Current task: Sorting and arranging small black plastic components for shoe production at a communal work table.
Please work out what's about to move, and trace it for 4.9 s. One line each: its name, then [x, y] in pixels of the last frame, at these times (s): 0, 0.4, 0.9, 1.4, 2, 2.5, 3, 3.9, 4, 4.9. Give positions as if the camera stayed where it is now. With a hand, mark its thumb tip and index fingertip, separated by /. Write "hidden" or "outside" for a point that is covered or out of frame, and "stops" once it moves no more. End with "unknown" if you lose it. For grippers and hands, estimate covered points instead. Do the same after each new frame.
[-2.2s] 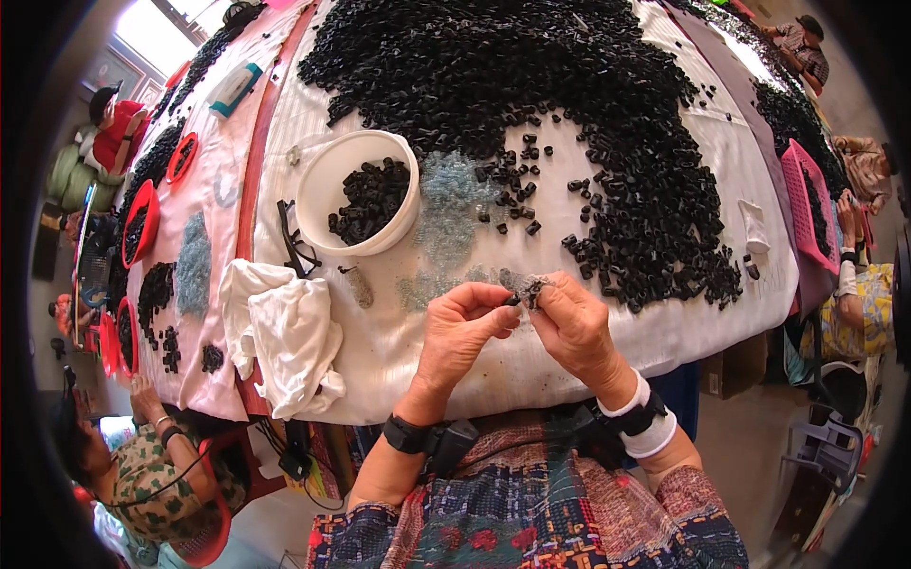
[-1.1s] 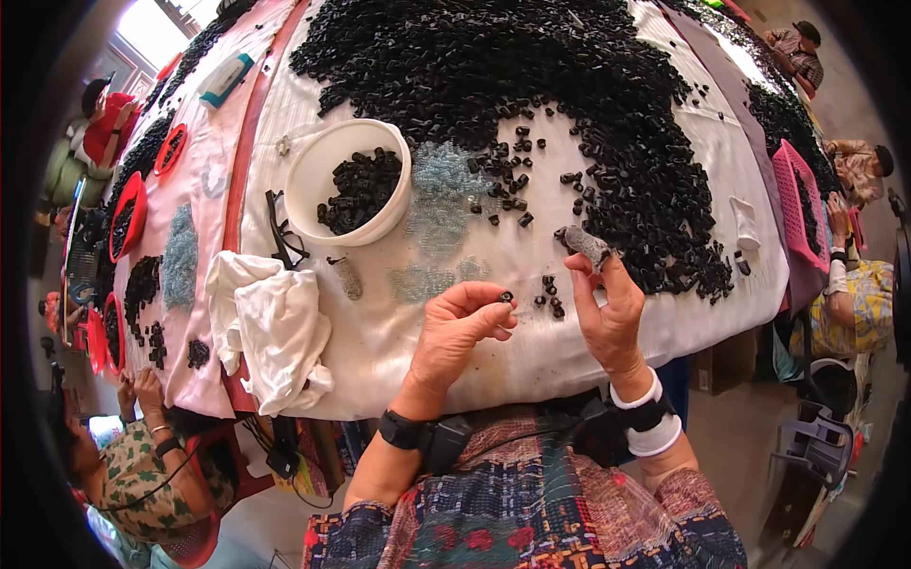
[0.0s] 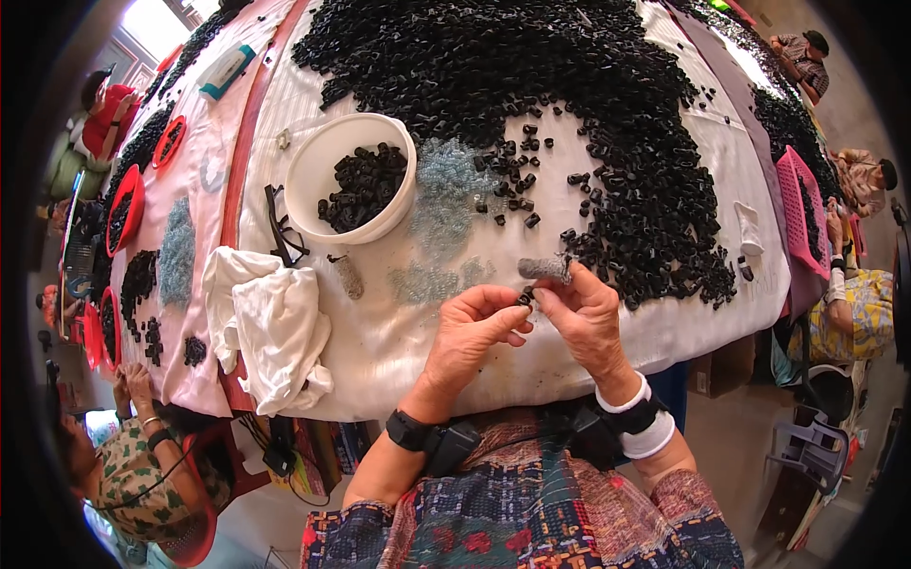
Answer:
small black plastic cap: [522, 300] [516, 306] [514, 303] [522, 304] [523, 306] [519, 306] [518, 306] [515, 303] [515, 303] [524, 320]
right hand: [541, 293]/[539, 270] [530, 301]/[530, 294] [539, 295]/[536, 269] [537, 298]/[541, 274] [536, 300]/[539, 280] [534, 300]/[537, 286] [531, 302]/[536, 294] [530, 312]/[532, 291] [529, 313]/[533, 289] [521, 323]/[531, 305]

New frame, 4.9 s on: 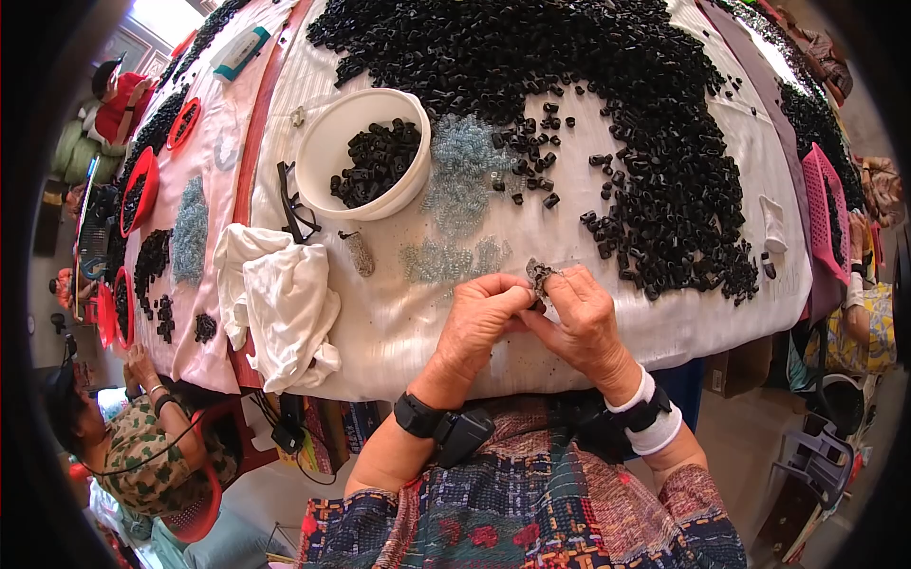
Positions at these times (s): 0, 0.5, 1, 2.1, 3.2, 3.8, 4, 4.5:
small black plastic cap: [538, 304] [536, 296] [531, 293] [525, 293] [523, 299] [518, 295] [515, 289] [530, 302]
left hand: [529, 290]/[533, 287] [528, 300]/[531, 297] [530, 298]/[532, 294] [524, 302]/[523, 293] [520, 307]/[521, 294] [512, 305]/[514, 294] [512, 298]/[514, 287] [533, 309]/[529, 296]
right hand: [535, 308]/[546, 290] [536, 309]/[550, 293] [540, 308]/[549, 289] [486, 222]/[472, 207] [525, 244]/[512, 227] [524, 258]/[515, 237] [534, 260]/[528, 237] [552, 308]/[542, 289]

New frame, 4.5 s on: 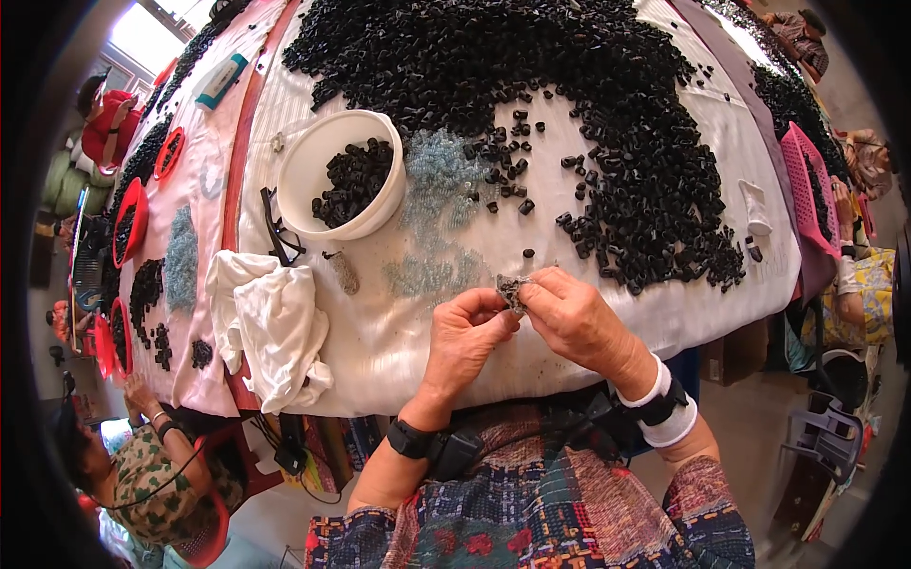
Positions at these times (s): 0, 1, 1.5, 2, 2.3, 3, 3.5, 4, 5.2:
small black plastic insert: hidden hidden [543, 290] [543, 290] [543, 290] hidden hidden [524, 288] hidden
right hand: [534, 312]/[522, 295] [540, 302]/[537, 289] [560, 267]/[551, 249] [545, 276]/[540, 261] [559, 274]/[559, 258] [541, 287]/[544, 273] [534, 292]/[531, 272] [534, 292]/[534, 263] [545, 311]/[539, 298]

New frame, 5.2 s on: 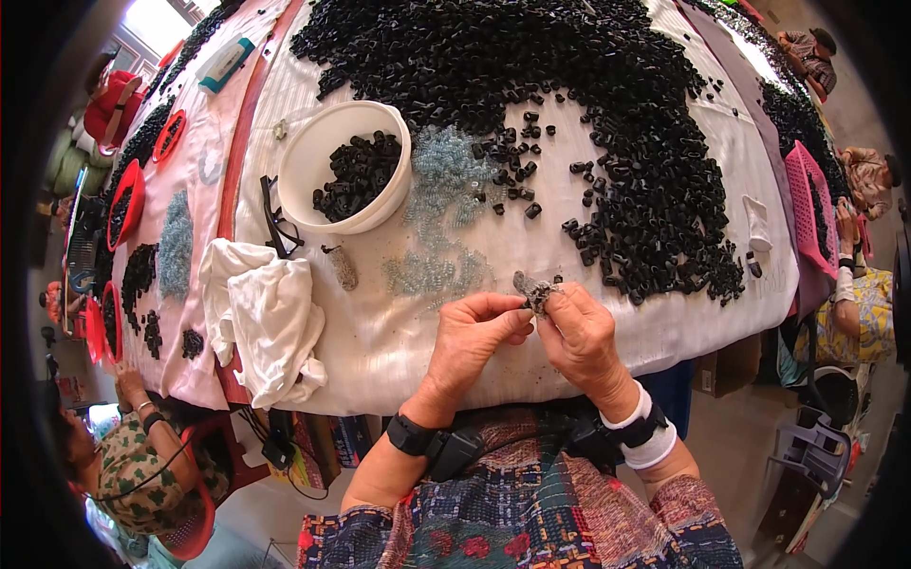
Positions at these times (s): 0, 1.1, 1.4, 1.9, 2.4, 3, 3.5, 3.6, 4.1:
small black plastic cap: [530, 309] [530, 319] [531, 322] hidden hidden hidden [341, 180] [326, 177] hidden
left hand: [523, 313]/[523, 306] [520, 305]/[528, 306] [524, 307]/[529, 306] [530, 309]/[532, 307] [523, 312]/[525, 311] [531, 313]/[538, 322] [321, 183]/[354, 180] [310, 180]/[345, 175] [425, 260]/[443, 254]
right hand: [547, 316]/[543, 303] [523, 323]/[535, 300] [525, 323]/[542, 306] [529, 322]/[546, 307] [523, 327]/[541, 315] [529, 326]/[551, 315] [556, 229]/[545, 201] [540, 221]/[525, 195] [564, 285]/[556, 267]

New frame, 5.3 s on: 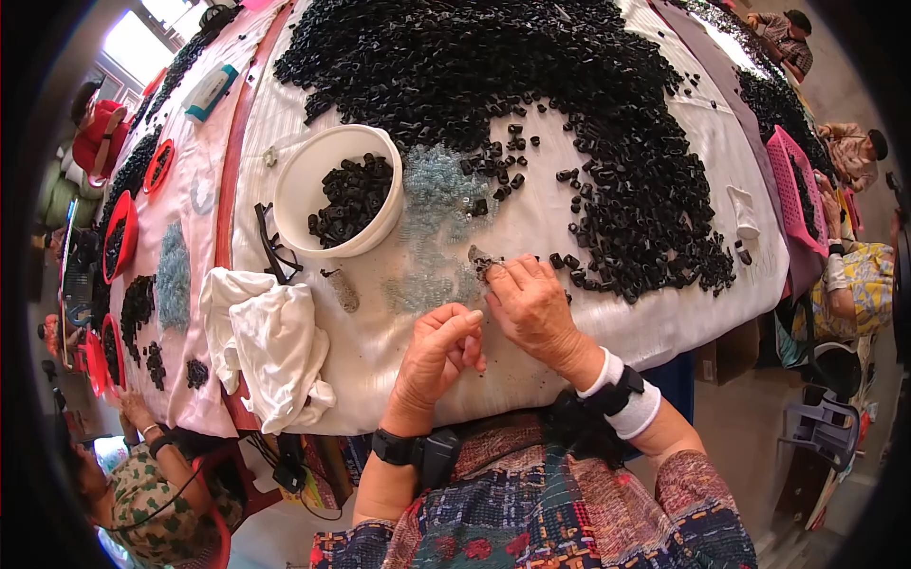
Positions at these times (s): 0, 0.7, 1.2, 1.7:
left hand: [470, 313]/[469, 331] [479, 313]/[485, 317] [485, 314]/[489, 317] [506, 314]/[507, 309]
right hand: [499, 294]/[493, 274] [587, 276]/[584, 256] [556, 291]/[548, 272] [529, 327]/[520, 305]

